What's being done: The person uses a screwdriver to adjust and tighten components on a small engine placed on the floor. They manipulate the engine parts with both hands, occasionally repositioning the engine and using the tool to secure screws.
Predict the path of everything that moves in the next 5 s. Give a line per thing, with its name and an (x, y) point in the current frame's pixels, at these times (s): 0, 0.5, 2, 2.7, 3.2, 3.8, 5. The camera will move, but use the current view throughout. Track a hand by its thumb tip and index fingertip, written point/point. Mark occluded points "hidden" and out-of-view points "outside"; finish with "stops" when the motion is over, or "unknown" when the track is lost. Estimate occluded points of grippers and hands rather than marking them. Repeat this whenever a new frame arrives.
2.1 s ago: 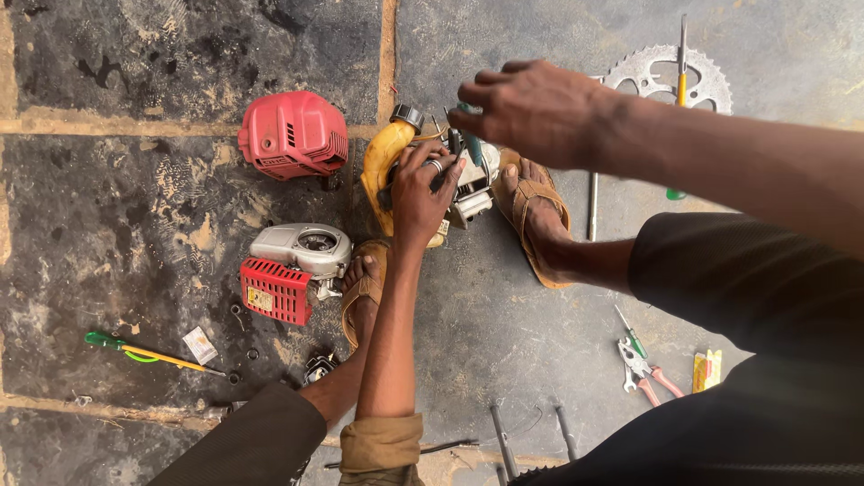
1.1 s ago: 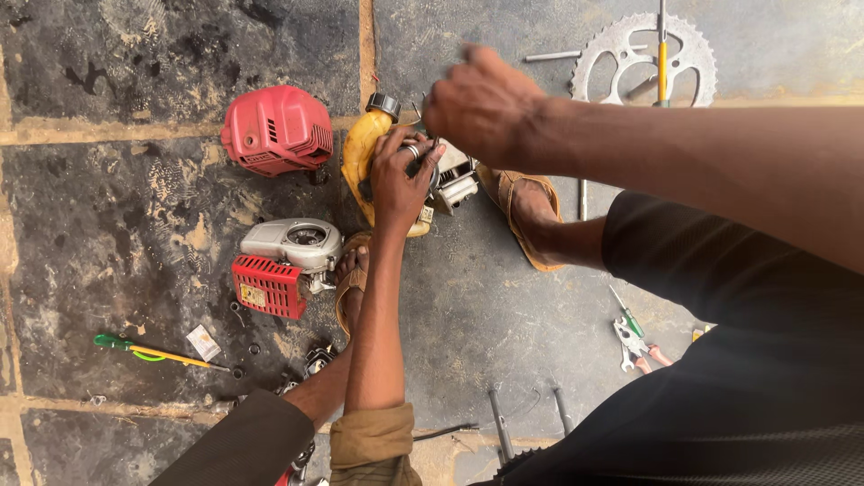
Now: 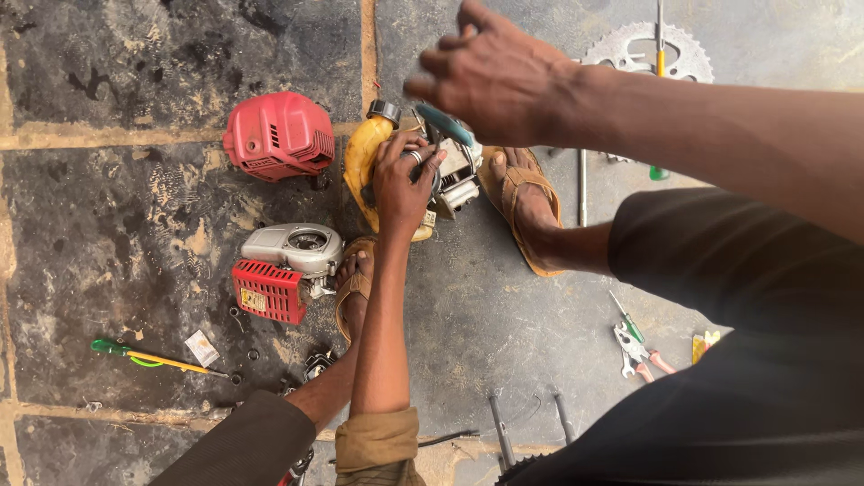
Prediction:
teal T-handle screwdriver: (443, 127) (416, 130) (436, 123) (433, 125) (422, 121) (413, 114) (439, 132)
small engine with yellow fuel tank: (409, 171) (402, 172) (407, 171) (401, 171) (400, 178) (389, 178) (390, 178)
left hand: (448, 156)/(436, 150) (440, 153)/(431, 148) (446, 152)/(435, 147) (442, 151)/(433, 145) (434, 158)/(423, 154) (424, 156)/(418, 147) (434, 159)/(426, 148)
right hand: (436, 110)/(474, 101) (430, 123)/(456, 108) (454, 116)/(470, 103) (492, 120)/(433, 124) (464, 137)/(429, 129) (446, 116)/(402, 100) (442, 102)/(400, 97)

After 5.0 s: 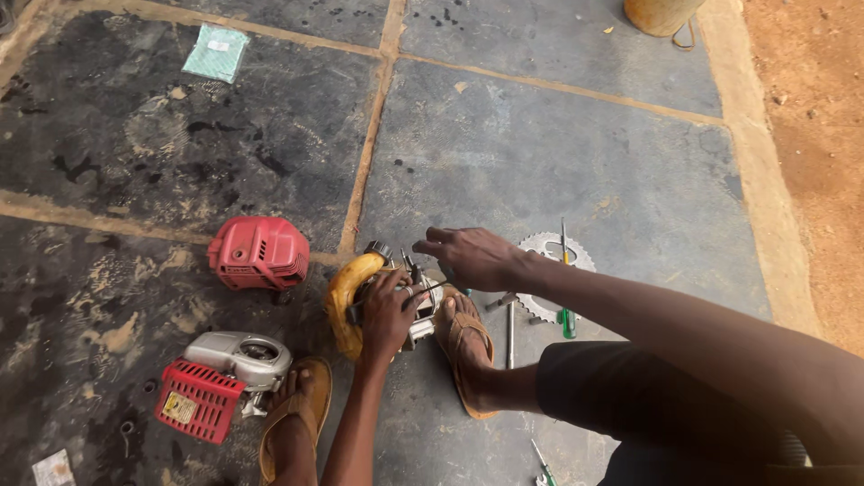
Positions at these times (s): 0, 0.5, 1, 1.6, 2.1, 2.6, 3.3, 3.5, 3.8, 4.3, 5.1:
teal T-handle screwdriver: (443, 277) (429, 269) (447, 279) (425, 277) (439, 281) (440, 277) (425, 282) (438, 289) (444, 278) (450, 280) (427, 288)
left hand: (425, 297)/(419, 287) (422, 298)/(413, 284) (423, 304)/(417, 286) (431, 302)/(404, 269) (432, 303)/(411, 269) (438, 297)/(416, 259) (426, 311)/(417, 270) (426, 311)/(410, 277) (425, 307)/(410, 270) (430, 293)/(409, 267) (427, 307)/(405, 282)
right hand: (450, 256)/(418, 246) (441, 279)/(461, 273) (470, 271)/(412, 274) (467, 278)/(474, 275) (454, 290)/(457, 285) (437, 287)/(435, 271) (423, 290)/(413, 283) (431, 260)/(428, 252) (434, 249)/(435, 249) (437, 261)/(426, 258) (471, 298)/(466, 287)

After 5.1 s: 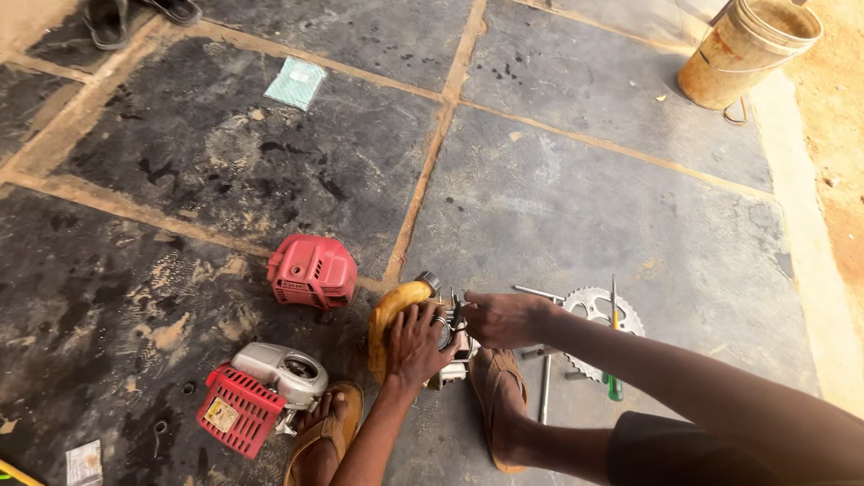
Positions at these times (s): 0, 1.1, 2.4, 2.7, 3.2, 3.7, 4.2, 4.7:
teal T-handle screwdriver: (466, 317) (475, 332) (493, 346) (500, 337) (487, 306) stops
small engine with yellow fuel tank: (421, 335) (423, 331) (430, 332) (431, 324) (439, 315) (433, 313) stops
left hand: (460, 338)/(440, 310) (458, 345)/(451, 310) (467, 348)/(463, 313) (470, 349)/(461, 302) (468, 347)/(443, 301) stops
right hand: (508, 334)/(505, 322) (497, 330)/(515, 338) (498, 342)/(506, 351) (530, 340)/(523, 342) (514, 306)/(499, 308) (481, 310)/(474, 308) (476, 310)/(468, 304) (479, 305)/(466, 303)

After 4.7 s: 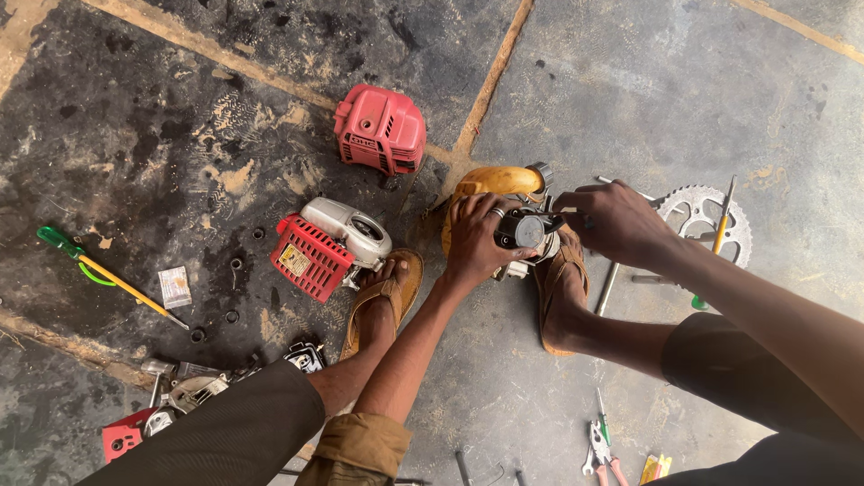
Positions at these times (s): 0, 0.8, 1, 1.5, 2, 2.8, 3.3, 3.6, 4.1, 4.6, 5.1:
teal T-handle screwdriver: (567, 216) (554, 213) (558, 210) (560, 220) (560, 213) (564, 201) (560, 200) (555, 207) (562, 205) (570, 203) hidden
small engine with yellow fuel tank: (499, 220) (499, 216) (501, 214) (495, 223) (499, 219) (508, 216) (511, 217) (512, 215) (516, 218) (531, 216) (516, 226)
left hand: (536, 257)/(515, 207) (537, 253)/(515, 202) (535, 238)/(521, 204) (510, 221)/(506, 210) (514, 212)/(509, 203) (521, 208)/(517, 198) (525, 207)/(521, 197) (527, 209)/(523, 199) (530, 208)/(525, 198) (537, 218)/(536, 205) (528, 223)/(521, 209)
right hand: (565, 218)/(550, 212) (540, 194)/(559, 202) (543, 181)/(573, 186) (575, 210)/(549, 197) (563, 194)/(583, 215) (592, 190)/(570, 172) (588, 201)/(591, 191) (574, 212)/(585, 206) (623, 162)/(635, 103) (598, 263)/(583, 224) (559, 224)/(553, 205)

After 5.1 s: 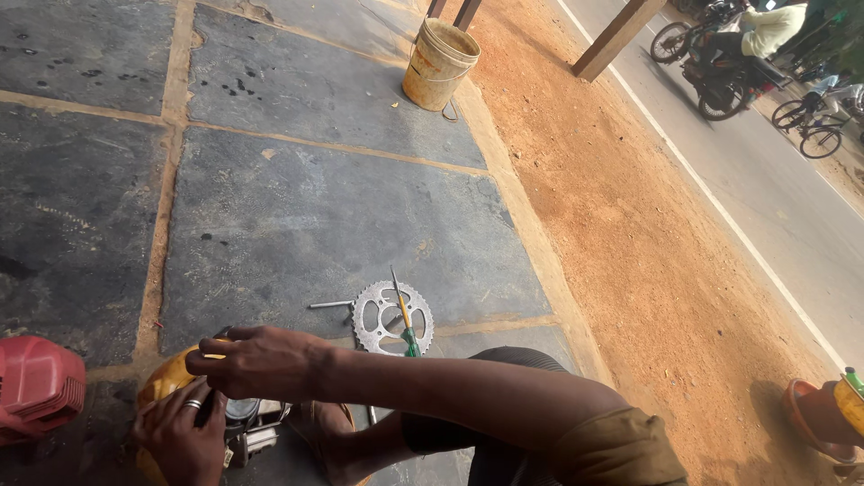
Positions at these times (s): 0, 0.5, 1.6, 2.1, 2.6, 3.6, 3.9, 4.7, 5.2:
small engine with yellow fuel tank: (209, 405) (213, 404) hidden (226, 406) (199, 407) (194, 402) stops
right hand: (223, 396)/(207, 382) (258, 392)/(219, 380) (216, 415)/(221, 404) (213, 382)/(197, 385) (194, 381)/(191, 346) (200, 397)/(221, 389) (195, 429)/(191, 427) (203, 440)/(216, 430) (197, 416)/(209, 416)

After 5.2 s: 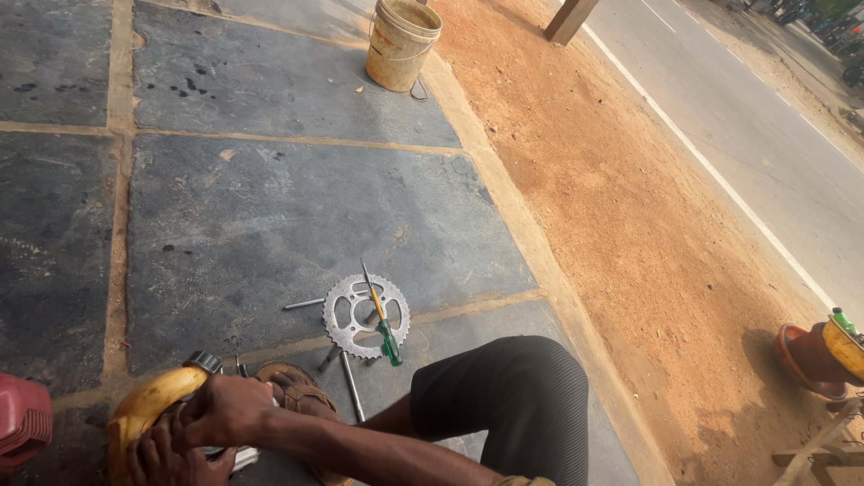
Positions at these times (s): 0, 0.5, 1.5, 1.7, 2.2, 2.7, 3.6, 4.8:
small engine with yellow fuel tank: (182, 424) (187, 422) (177, 420) (180, 423) (174, 425) (179, 419) (173, 424) (151, 450)
left hand: (231, 457)/(177, 408) (226, 456)/(176, 413) (220, 446)/(175, 403) (224, 444)/(175, 403) (215, 449)/(176, 405) (220, 434)/(183, 403) (227, 441)/(175, 400) (206, 447)/(152, 404)
right hand: (184, 443)/(198, 442) (172, 431)/(200, 427) (277, 370)/(220, 416) (251, 369)/(240, 384) (224, 413)/(229, 397) (223, 425)/(227, 407) (229, 427)/(227, 422) (187, 384)/(185, 386)

